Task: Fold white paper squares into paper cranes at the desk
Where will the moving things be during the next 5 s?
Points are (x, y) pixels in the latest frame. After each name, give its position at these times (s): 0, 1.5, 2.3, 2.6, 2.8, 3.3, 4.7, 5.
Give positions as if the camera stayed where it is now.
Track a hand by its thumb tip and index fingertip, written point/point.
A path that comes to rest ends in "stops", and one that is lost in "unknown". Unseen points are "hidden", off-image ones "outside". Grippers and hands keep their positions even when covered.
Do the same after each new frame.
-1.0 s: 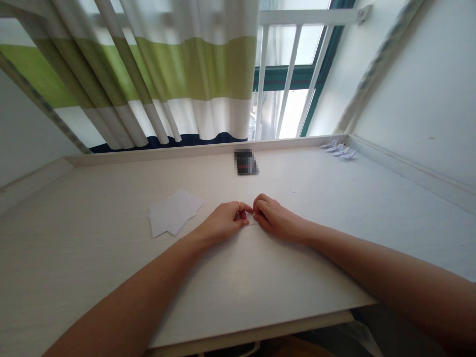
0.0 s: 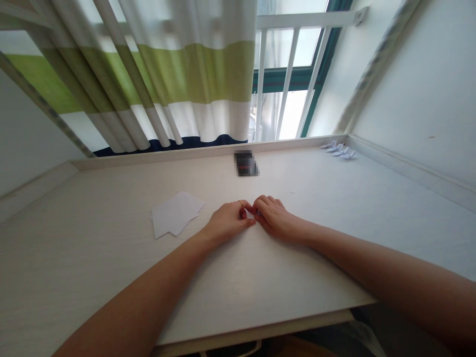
partly folded white paper: (251, 216) (256, 218) (257, 216) (257, 215) (257, 216) (255, 217) (256, 232) (257, 232)
left hand: (255, 220)/(253, 214) (249, 222)/(253, 215) (258, 222)/(252, 214) (258, 220)/(251, 214) (254, 221)/(252, 213) (246, 223)/(250, 213) (253, 224)/(255, 222) (254, 224)/(254, 224)
right hand: (257, 215)/(254, 216) (261, 222)/(256, 217) (262, 220)/(257, 217) (262, 221)/(257, 218) (263, 220)/(256, 218) (264, 221)/(257, 218) (263, 221)/(269, 219) (264, 224)/(269, 220)

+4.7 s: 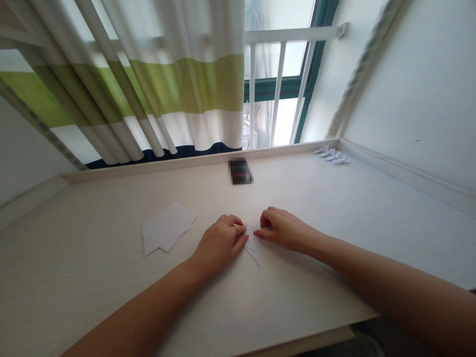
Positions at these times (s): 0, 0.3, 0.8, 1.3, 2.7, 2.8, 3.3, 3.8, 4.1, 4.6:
partly folded white paper: (251, 243) (251, 243) (251, 244) (253, 241) (252, 237) (252, 237) (251, 235) stops
right hand: (257, 232)/(263, 229) (259, 234)/(263, 229) (258, 233)/(257, 227) (254, 230)/(253, 227) (259, 232)/(257, 238) (259, 233)/(257, 238) (253, 229)/(253, 232) (256, 232)/(253, 237) (258, 233)/(258, 241) (259, 234)/(258, 241)

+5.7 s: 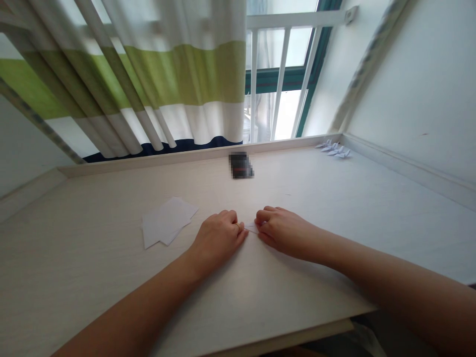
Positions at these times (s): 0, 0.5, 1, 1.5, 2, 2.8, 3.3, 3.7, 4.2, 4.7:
left hand: (246, 225)/(237, 231) (250, 229)/(250, 224) (253, 227)/(249, 226) (254, 229)/(249, 226) (253, 229)/(252, 227) (254, 229)/(251, 230) (252, 234)/(245, 240) (253, 243)/(248, 246) (253, 233)/(247, 226) (257, 235)/(249, 231)

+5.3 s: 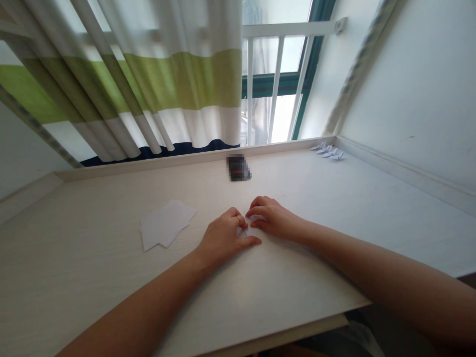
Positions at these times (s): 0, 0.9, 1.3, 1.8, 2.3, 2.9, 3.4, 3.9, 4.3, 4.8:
left hand: (261, 240)/(247, 232) (261, 253)/(249, 232) (256, 232)/(246, 234) (260, 242)/(248, 233) (249, 234)/(250, 233) (252, 238)/(251, 232) (250, 231)/(247, 218) (251, 232)/(248, 217) (252, 234)/(245, 221) (245, 228)/(246, 224)

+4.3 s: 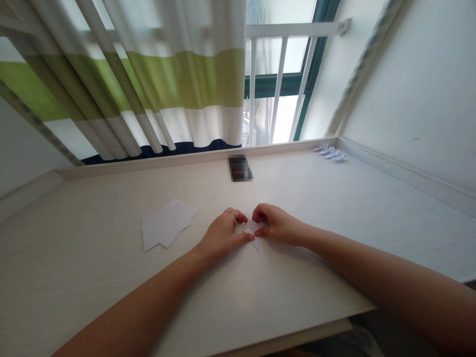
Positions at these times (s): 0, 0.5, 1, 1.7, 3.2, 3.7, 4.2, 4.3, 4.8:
partly folded white paper: (251, 231) (251, 235) stops
left hand: (254, 235)/(246, 222) (246, 229)/(247, 225) (245, 235)/(249, 232) (248, 233)/(250, 235) (249, 232)/(247, 232) (250, 232)/(249, 237) (260, 246)/(250, 237) (259, 244)/(250, 236) (256, 241)/(251, 236)
right hand: (258, 232)/(254, 222) (257, 225)/(252, 226) (257, 228)/(252, 232) stops

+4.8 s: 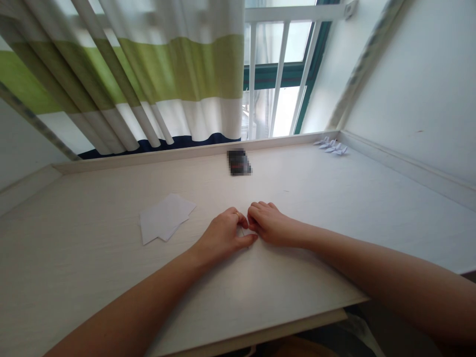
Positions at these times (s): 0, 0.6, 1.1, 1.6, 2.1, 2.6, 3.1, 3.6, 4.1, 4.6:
left hand: (254, 235)/(249, 230) (253, 234)/(250, 229) (253, 233)/(249, 228) (253, 233)/(247, 224) (254, 235)/(248, 229) (252, 231)/(249, 229) (251, 231)/(249, 229) (251, 237)/(248, 237) (247, 244)/(248, 236) (248, 227)/(248, 225)

